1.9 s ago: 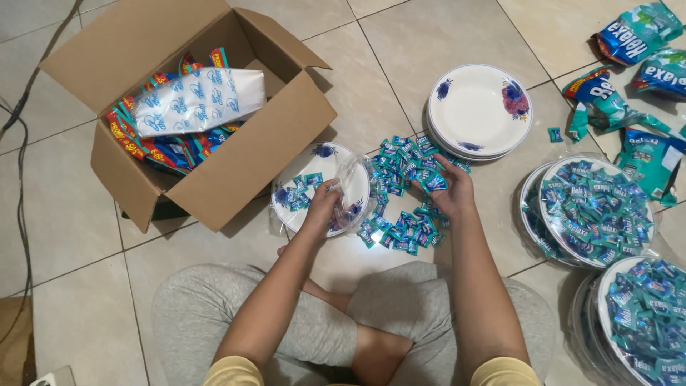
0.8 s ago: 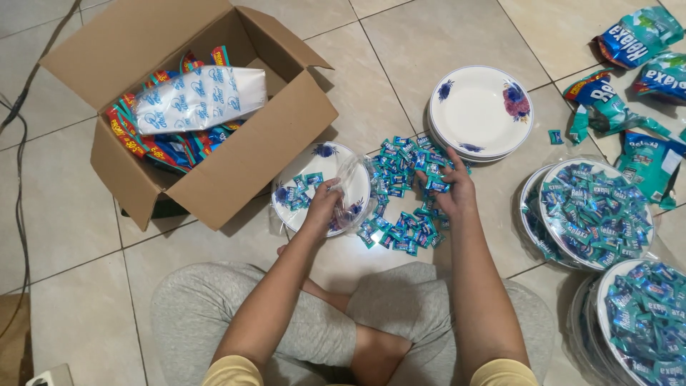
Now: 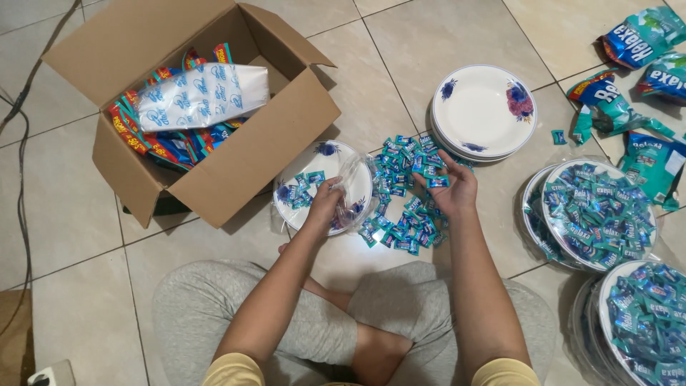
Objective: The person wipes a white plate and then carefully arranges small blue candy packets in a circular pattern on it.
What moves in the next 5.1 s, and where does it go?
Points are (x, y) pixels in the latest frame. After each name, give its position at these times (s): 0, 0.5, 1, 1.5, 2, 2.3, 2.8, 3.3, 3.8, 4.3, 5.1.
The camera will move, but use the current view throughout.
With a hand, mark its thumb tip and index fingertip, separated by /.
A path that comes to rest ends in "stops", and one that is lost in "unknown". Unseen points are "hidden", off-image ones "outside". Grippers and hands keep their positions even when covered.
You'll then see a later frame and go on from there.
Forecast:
handful of blue candy packets: (436, 178) (421, 193) (388, 187) hidden hidden hidden hidden hidden hidden hidden hidden
handful of blue candy packets: hidden hidden hidden (430, 184) (429, 188) (431, 181) (432, 180) (409, 196) (426, 188) (365, 187) hidden
right hand: (451, 165)/(441, 151) (403, 203)/(415, 197) (377, 182)/(390, 175) (409, 202)/(433, 179) (426, 186)/(425, 165) (445, 165)/(427, 155) (445, 163)/(427, 153) (391, 206)/(401, 199) (420, 183)/(421, 175) (366, 176)/(371, 161) (408, 181)/(416, 171)

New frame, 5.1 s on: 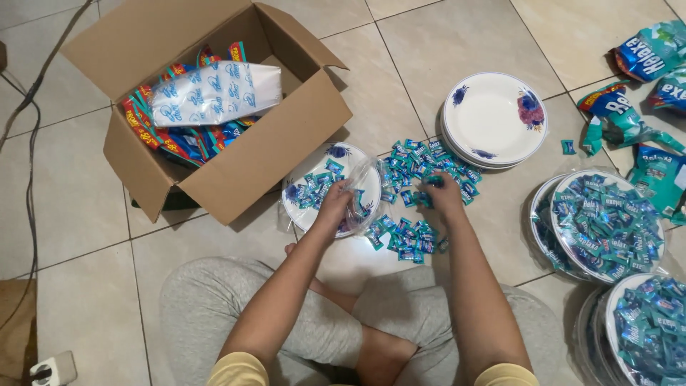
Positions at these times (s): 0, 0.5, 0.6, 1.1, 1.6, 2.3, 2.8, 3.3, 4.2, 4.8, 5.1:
handful of blue candy packets: (432, 184) (436, 188) (436, 186) (434, 187) (433, 189) (416, 186) (423, 188) (427, 188) (402, 186) hidden hidden
right hand: (417, 186)/(424, 177) (446, 172)/(445, 179) (445, 171)/(445, 179) (438, 171)/(448, 179) (433, 178)/(444, 180) (412, 182)/(410, 178) (416, 195)/(420, 190) (428, 184)/(428, 168) (410, 184)/(408, 163) (384, 224)/(402, 180) (400, 210)/(400, 195)

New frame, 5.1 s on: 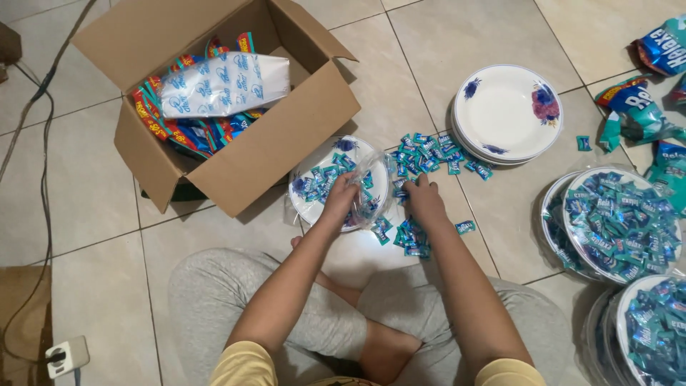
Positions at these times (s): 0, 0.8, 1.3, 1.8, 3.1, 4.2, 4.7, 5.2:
handful of blue candy packets: (407, 192) (435, 178) (419, 188) (417, 176) hidden hidden hidden hidden
handful of blue candy packets: hidden hidden hidden hidden (442, 185) (429, 198) (413, 201) (407, 185)
right hand: (406, 205)/(406, 190) (457, 165)/(436, 159) (415, 201)/(413, 175) (411, 176)/(415, 166) (448, 188)/(430, 157) (425, 208)/(428, 197) (413, 210)/(416, 195) (400, 192)/(404, 181)

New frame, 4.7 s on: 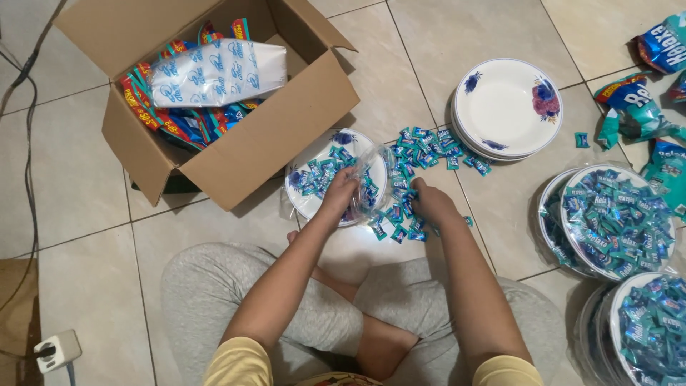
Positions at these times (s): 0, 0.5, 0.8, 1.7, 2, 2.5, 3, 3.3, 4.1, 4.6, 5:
handful of blue candy packets: (412, 195) (405, 179) (392, 187) hidden hidden hidden hidden hidden hidden hidden hidden
right hand: (412, 205)/(414, 189) (399, 186)/(402, 175) (396, 162)/(389, 165) (397, 210)/(401, 204) (381, 212)/(382, 198) (431, 241)/(453, 205) (401, 234)/(424, 184) (432, 202)/(452, 176) (440, 193)/(443, 184) (482, 158)/(459, 169) (422, 197)/(435, 168)

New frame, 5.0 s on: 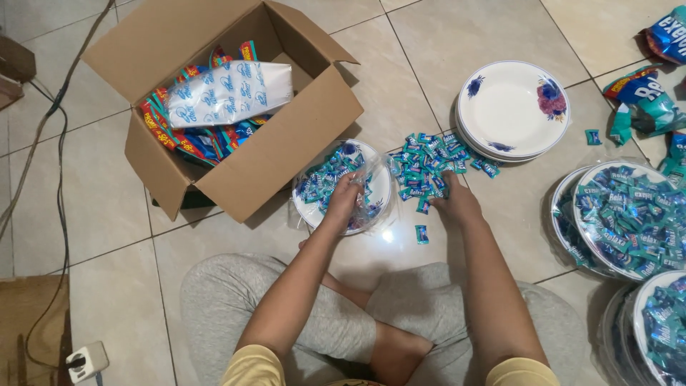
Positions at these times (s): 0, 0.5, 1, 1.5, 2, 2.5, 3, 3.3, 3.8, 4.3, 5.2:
handful of blue candy packets: (441, 189) (444, 185) (440, 181) (440, 186) (386, 185) hidden hidden hidden hidden hidden hidden
handful of blue candy packets: hidden hidden hidden hidden hidden (431, 180) (424, 189) (434, 189) (436, 177) (436, 180) (447, 191)
right hand: (430, 202)/(442, 173) (438, 195)/(451, 175) (428, 180)/(455, 175) (444, 191)/(449, 187) (383, 193)/(387, 179) (428, 187)/(433, 178) (420, 198)/(427, 189) (432, 192)/(433, 176) (454, 168)/(440, 164) (461, 158)/(436, 158) (433, 195)/(447, 189)

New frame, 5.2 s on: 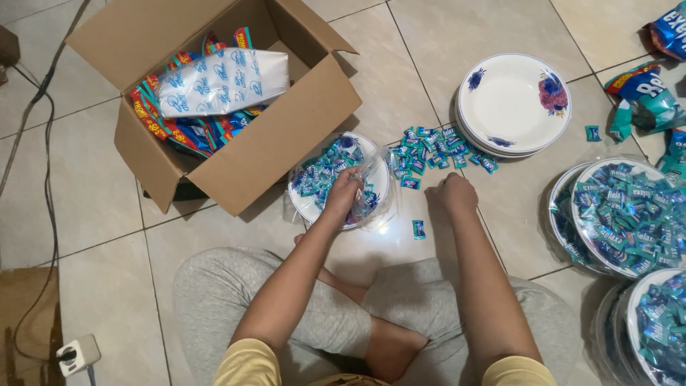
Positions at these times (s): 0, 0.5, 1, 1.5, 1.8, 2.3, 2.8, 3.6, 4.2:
handful of blue candy packets: (445, 187) (442, 192) (421, 219) (385, 175) hidden hidden hidden hidden hidden
handful of blue candy packets: hidden hidden hidden hidden hidden (418, 185) (441, 199) (447, 188) (421, 174)
right hand: (431, 190)/(446, 184) (433, 197)/(446, 190) (415, 223)/(422, 219) (395, 168)/(396, 158) (410, 168)/(403, 160) (421, 194)/(419, 182) (438, 192)/(448, 186) (446, 160)/(438, 166) (421, 180)/(417, 167)

